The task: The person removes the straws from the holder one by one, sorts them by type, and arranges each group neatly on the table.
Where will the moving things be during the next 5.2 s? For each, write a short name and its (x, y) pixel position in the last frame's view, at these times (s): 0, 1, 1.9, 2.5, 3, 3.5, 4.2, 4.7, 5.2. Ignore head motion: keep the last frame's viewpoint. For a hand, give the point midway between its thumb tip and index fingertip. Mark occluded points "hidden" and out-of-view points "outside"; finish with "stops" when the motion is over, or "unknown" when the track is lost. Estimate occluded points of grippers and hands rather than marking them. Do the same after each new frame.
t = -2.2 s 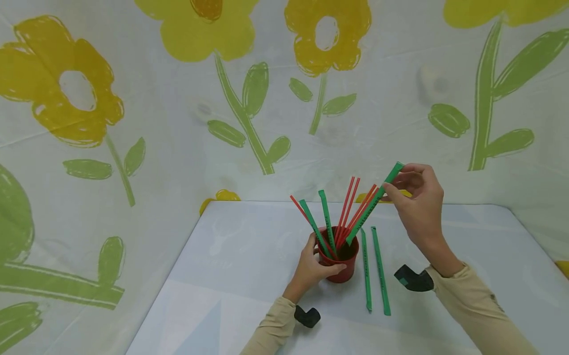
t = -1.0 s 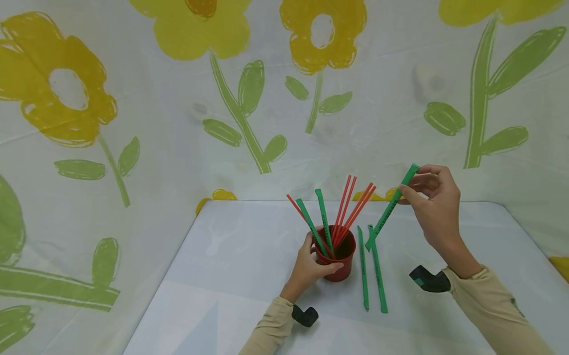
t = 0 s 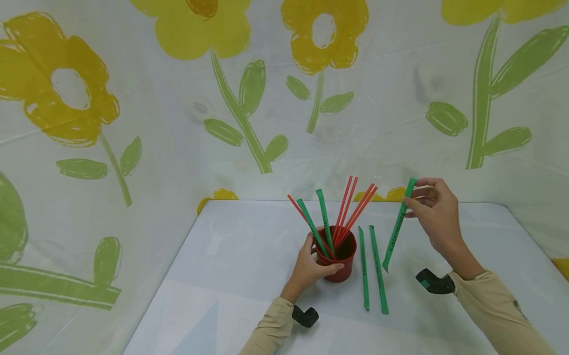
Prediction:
green wrapped straw: (398, 224) (400, 236) (397, 249) (396, 256) (394, 261) (392, 265) (390, 270) stops
right hand: (409, 190) (405, 201) (398, 209) (394, 217) (392, 223) (389, 229) (384, 238) stops

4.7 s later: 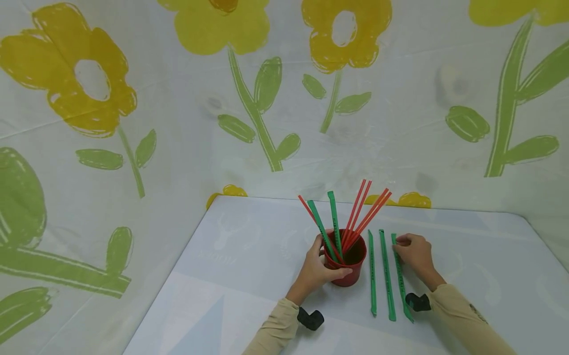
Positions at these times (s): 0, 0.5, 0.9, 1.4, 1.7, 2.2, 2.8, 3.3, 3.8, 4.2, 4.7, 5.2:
green wrapped straw: (401, 277) (400, 276) (415, 274) stops
right hand: (396, 245) (399, 245) (402, 242) (403, 234) (401, 229) (390, 223) (377, 223) (367, 219) (357, 215) (349, 211) (339, 209) (331, 216)

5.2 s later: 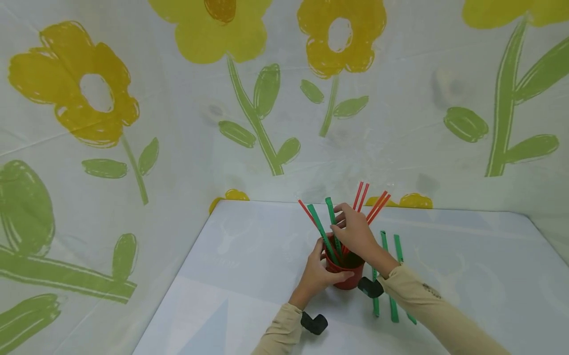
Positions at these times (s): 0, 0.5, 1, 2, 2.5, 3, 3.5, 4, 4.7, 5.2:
green wrapped straw: (335, 229) (334, 231) (340, 228) (357, 223) (362, 220) (370, 217) (378, 215) (387, 213) (401, 221) (410, 229)
right hand: (331, 219) (330, 221) (338, 215) (358, 204) (367, 200) (376, 196) (385, 195) (395, 193) (408, 198) (414, 202)

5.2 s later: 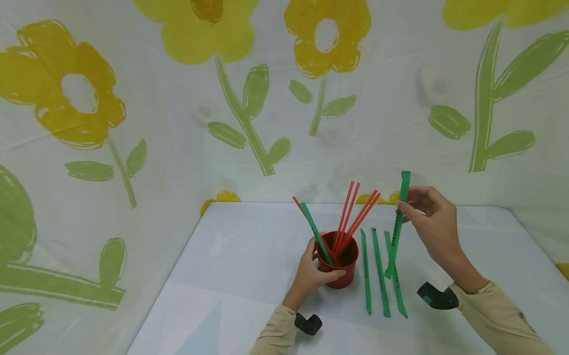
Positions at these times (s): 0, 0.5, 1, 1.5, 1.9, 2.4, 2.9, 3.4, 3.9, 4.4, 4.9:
green wrapped straw: (398, 224) (405, 232) (407, 238) (410, 247) (414, 253) (414, 258) (414, 263) (412, 266) (410, 268) stops
right hand: (401, 198) (406, 202) (409, 208) (409, 214) (412, 220) (412, 223) (410, 230) (409, 234) (407, 240) (405, 244) (405, 246)

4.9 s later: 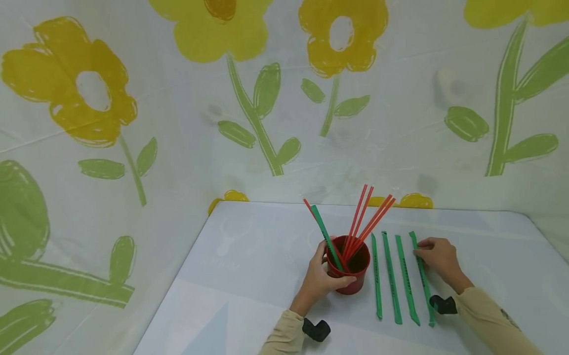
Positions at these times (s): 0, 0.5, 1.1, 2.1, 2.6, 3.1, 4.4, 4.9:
right hand: (417, 250) (418, 252) (425, 241) (413, 230) (405, 232) (390, 235) (351, 234) (336, 233)

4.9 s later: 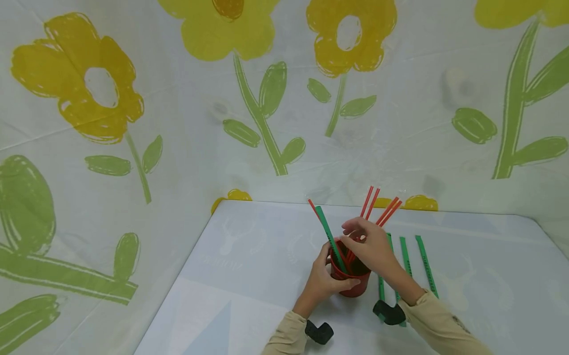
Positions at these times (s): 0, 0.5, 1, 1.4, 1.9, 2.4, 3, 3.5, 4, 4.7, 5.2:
green wrapped straw: (332, 240) (331, 238) (336, 234) (344, 231) (356, 230) (368, 229) (385, 222) (408, 215) (428, 214) (443, 221) (452, 226)
right hand: (341, 234) (327, 237) (332, 234) (340, 229) (353, 225) (366, 220) (385, 213) (410, 208) (431, 209) (448, 208) (456, 211)

